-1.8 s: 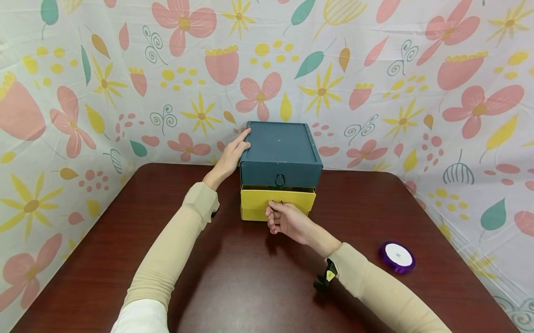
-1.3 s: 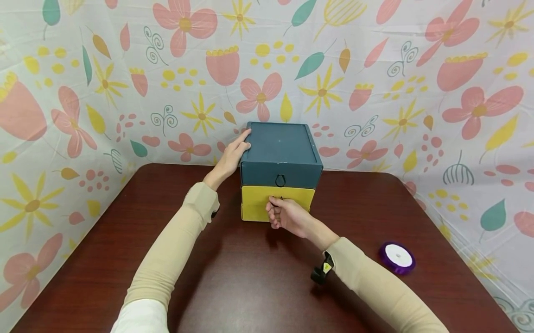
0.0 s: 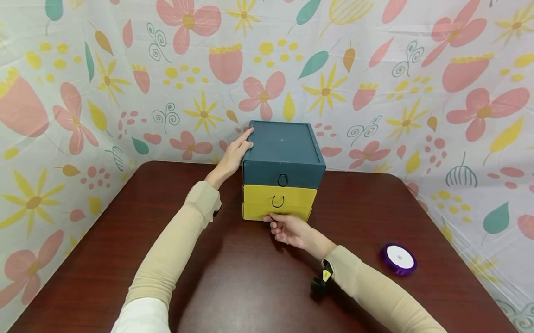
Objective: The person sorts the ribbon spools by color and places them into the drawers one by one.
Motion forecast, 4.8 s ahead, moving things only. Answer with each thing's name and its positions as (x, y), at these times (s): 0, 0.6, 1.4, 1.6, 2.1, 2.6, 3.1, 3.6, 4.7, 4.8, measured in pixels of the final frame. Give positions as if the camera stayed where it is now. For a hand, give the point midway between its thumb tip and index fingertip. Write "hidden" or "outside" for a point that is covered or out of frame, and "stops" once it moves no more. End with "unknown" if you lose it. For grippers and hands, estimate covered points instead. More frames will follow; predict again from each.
yellow drawer with ring pull: (277, 214) (276, 216) (277, 231) (276, 235) (277, 244) (279, 252) (280, 259) stops
right hand: (276, 217) (277, 222) (277, 240) (277, 245) (279, 254) (280, 262) (280, 270) (302, 267) (391, 245) (393, 246)

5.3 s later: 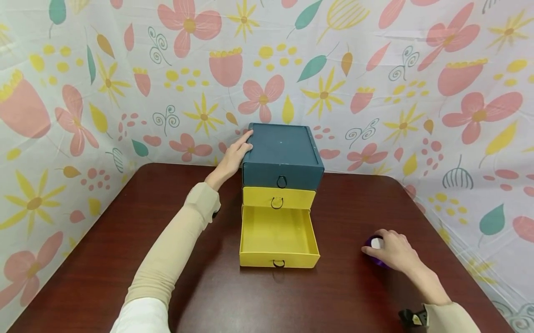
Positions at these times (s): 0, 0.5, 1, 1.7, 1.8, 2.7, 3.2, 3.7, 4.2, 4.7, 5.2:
yellow drawer with ring pull: (279, 261) (279, 261) (279, 261) (279, 261) (279, 261) (279, 261) (279, 261) (279, 261) (278, 260) (278, 253) (278, 247)
purple ribbon spool: (380, 250) (356, 237) (336, 230) (300, 228) (297, 228) (284, 231) stops
right hand: (378, 243) (352, 229) (332, 223) (298, 224) (295, 224) (282, 225) (290, 234) (287, 281) (278, 268) (279, 262) (280, 256)

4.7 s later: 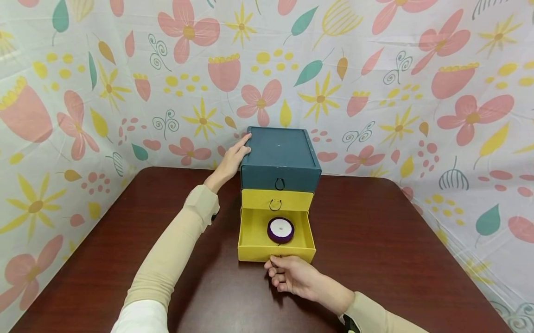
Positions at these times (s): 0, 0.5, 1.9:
yellow drawer with ring pull: (276, 254) (276, 248) (276, 227)
right hand: (277, 263) (278, 257) (277, 234)

